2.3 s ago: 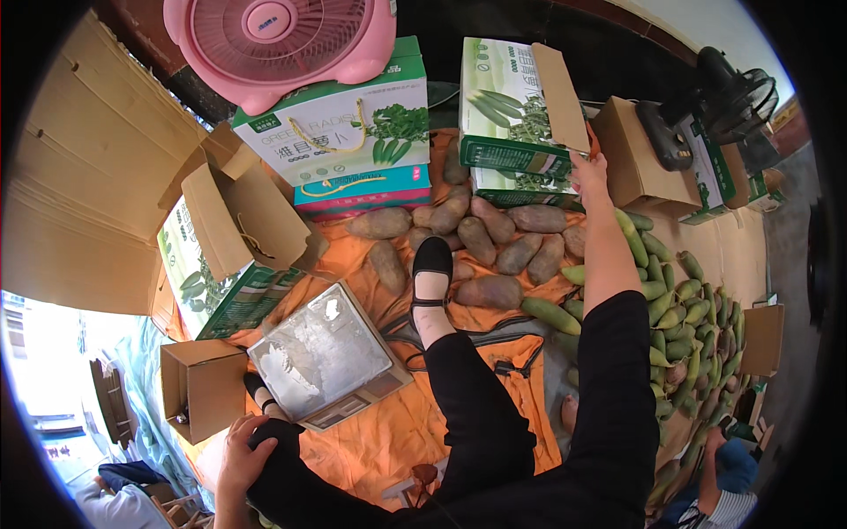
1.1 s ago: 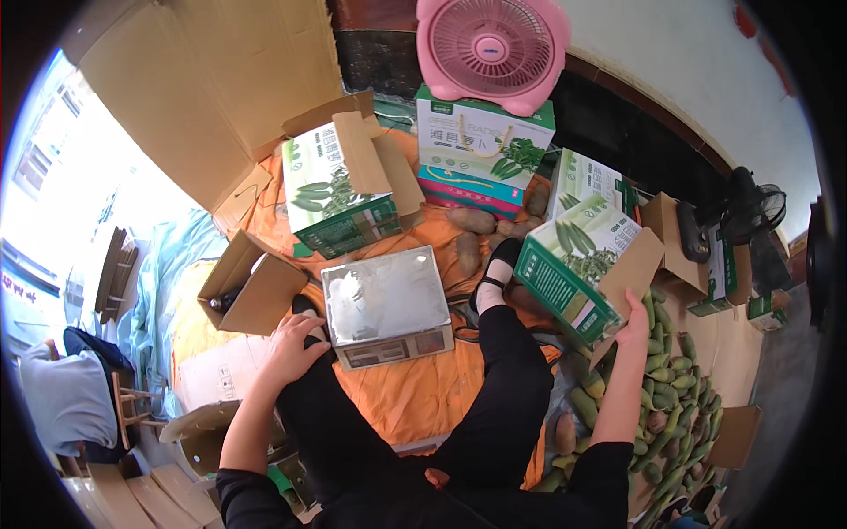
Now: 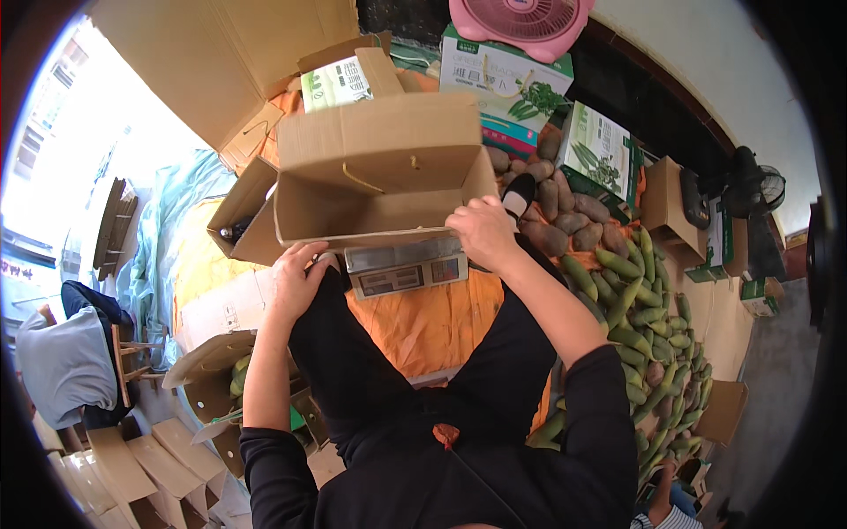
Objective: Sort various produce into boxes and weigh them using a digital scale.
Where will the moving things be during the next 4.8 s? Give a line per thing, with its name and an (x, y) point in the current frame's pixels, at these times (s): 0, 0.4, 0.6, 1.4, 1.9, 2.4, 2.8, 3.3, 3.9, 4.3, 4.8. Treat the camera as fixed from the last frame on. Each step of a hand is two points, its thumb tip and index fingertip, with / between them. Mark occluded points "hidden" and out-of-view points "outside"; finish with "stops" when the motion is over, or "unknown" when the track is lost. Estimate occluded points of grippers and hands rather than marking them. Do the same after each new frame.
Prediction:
green and white cardboard gift box: (381, 175) (395, 193) (399, 193) (388, 198) (395, 190) (395, 193) (394, 196) (394, 199) (397, 198) (397, 206) (401, 198)
green radish with yellowish tip: hidden hidden hidden hidden hidden (569, 309) (569, 309) (538, 297) (544, 288) (507, 178) (367, 231)
left hand: (327, 263)/(324, 247) (342, 251)/(342, 213) (348, 250)/(351, 220) (344, 253)/(345, 245) (344, 252)/(341, 239) (342, 254)/(342, 239) (341, 255)/(340, 243) (342, 258)/(345, 248) (345, 258)/(355, 249) stops
right hand: (460, 228)/(457, 229) (468, 226)/(458, 225) (473, 229)/(461, 227) (445, 204)/(433, 201) (432, 229)/(425, 230) (531, 321)/(527, 317) (509, 356)/(513, 355) (505, 334)/(514, 335) (533, 321)/(540, 306) (525, 225)/(530, 186) (390, 233)/(386, 224)

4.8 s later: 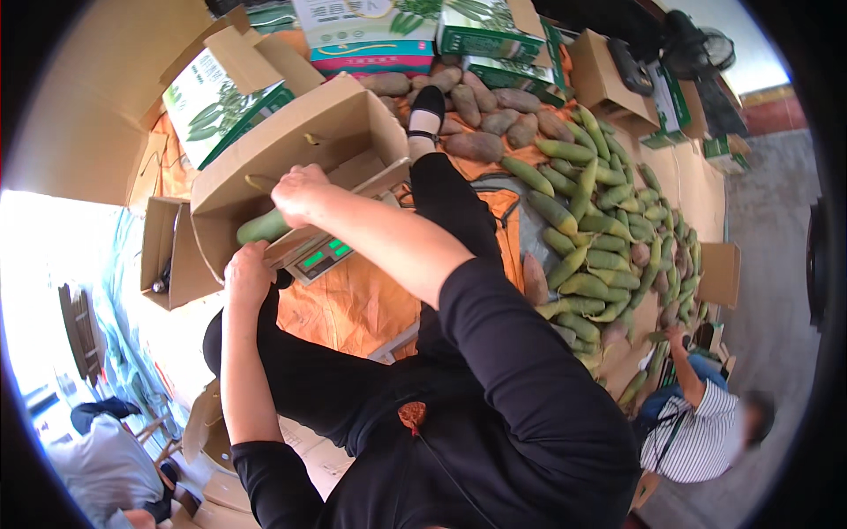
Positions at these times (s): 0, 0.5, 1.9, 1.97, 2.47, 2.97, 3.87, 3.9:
green radish with yellowish tip: (269, 226) (330, 187) stops
plump green radish: hidden hidden hidden hidden (481, 186) (408, 85) hidden hidden
right hand: (296, 214)/(290, 206) (349, 164)/(337, 146) (494, 298)/(495, 292) (490, 287)/(492, 277) (490, 194)/(506, 172) (456, 97)/(490, 52) (503, 192)/(507, 185) (506, 205)/(510, 198)

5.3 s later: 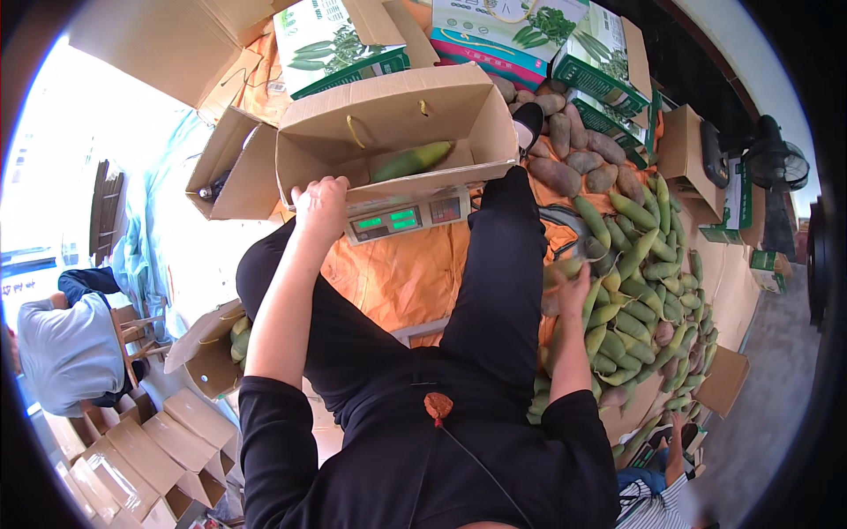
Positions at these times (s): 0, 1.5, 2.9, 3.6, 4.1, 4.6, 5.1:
tapered green radish: (561, 272) (374, 158) stops
reddish-brown sweet potato: (551, 304) (551, 304) (550, 301) (563, 134) (463, 153) stops
thick green radish: (551, 333) (551, 333) (551, 333) (551, 333) (551, 333) (551, 333) (525, 363)
left hand: (339, 204)/(343, 194) (369, 230)/(359, 172) (368, 235)/(359, 177) (373, 235)/(364, 176) (376, 236)/(365, 180) (367, 228)/(360, 172) (360, 230)/(356, 172)
right hand: (558, 271)/(576, 257) (557, 236)/(561, 227) (551, 294)/(545, 301) (566, 186)/(581, 140) (528, 149)/(539, 121) (558, 285)/(563, 278) (515, 343)/(522, 337)

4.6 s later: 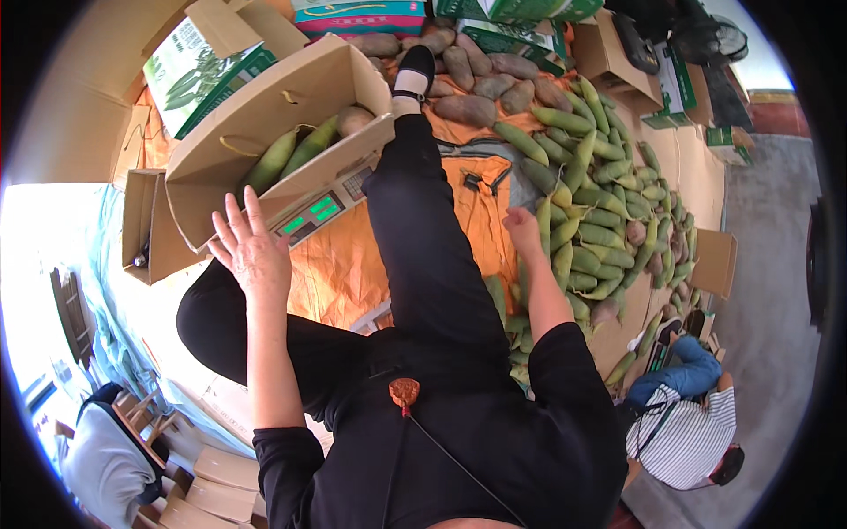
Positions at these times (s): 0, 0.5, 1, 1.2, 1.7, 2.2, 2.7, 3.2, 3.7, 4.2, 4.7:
thick green radish: (495, 298) (491, 312) (491, 293) (483, 286) (493, 186) (386, 62) (283, 173) stops
right hand: (504, 219)/(507, 210) (484, 288)/(489, 280) (481, 308)/(502, 290) (479, 303)/(497, 282) (481, 205)/(499, 176) (356, 110)/(358, 26) (249, 149)/(239, 107) (465, 187)/(468, 174) (441, 250)/(447, 242) (475, 249)/(475, 234) (491, 239)/(501, 215)

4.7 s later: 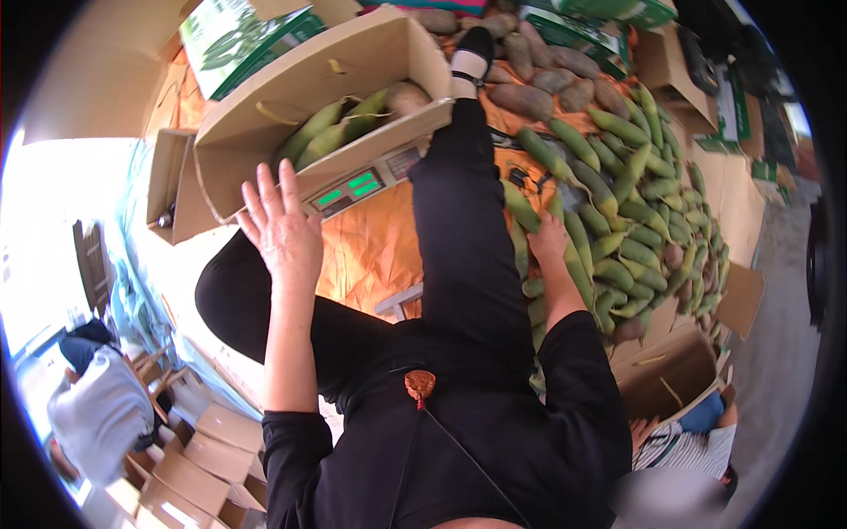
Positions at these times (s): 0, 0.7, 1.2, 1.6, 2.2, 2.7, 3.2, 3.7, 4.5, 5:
long green radish with root tail: hidden hidden (535, 77) (359, 71) (351, 101) stops
long pale green radish: hidden hidden hidden hidden hidden hidden (545, 226) (559, 234) (295, 106) (319, 146)
left hand: (314, 216)/(284, 162) (310, 221)/(282, 167) (315, 215)/(288, 163) (315, 213)/(288, 162) (306, 208)/(261, 162) (284, 213)/(239, 178) unknown
right hand: (530, 236)/(544, 213) (505, 229)/(509, 227) (547, 151)/(557, 116) (435, 76)/(432, 33) (538, 231)/(533, 227) (526, 245)/(518, 243) (543, 252)/(557, 233) (558, 274)/(577, 247) (326, 128)/(298, 87) (376, 52)/(379, 27)

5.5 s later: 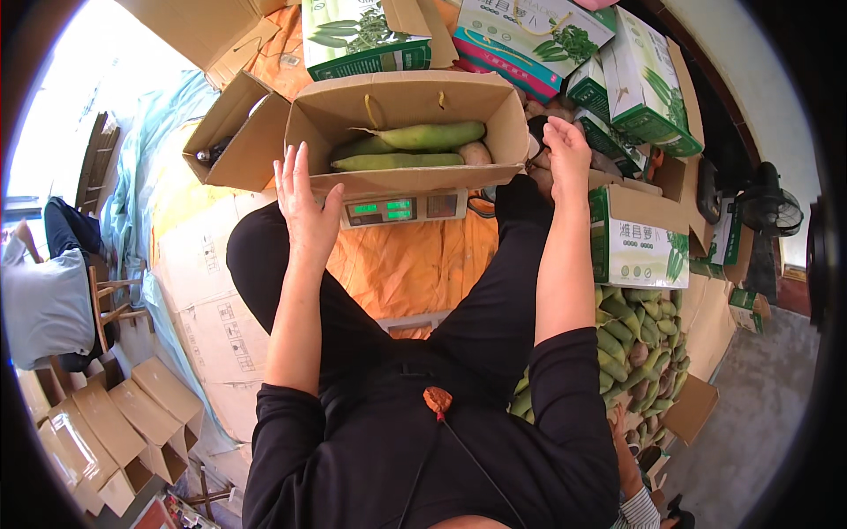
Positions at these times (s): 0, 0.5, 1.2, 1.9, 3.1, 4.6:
green and white cardboard gift box: (404, 135) (404, 135) (406, 136) (410, 132) (254, 372) hidden
right hand: (546, 126)/(548, 120) (538, 125)/(540, 119) (513, 141)/(527, 148) (519, 133)/(523, 137) (286, 333)/(289, 329) (597, 232)/(593, 227)

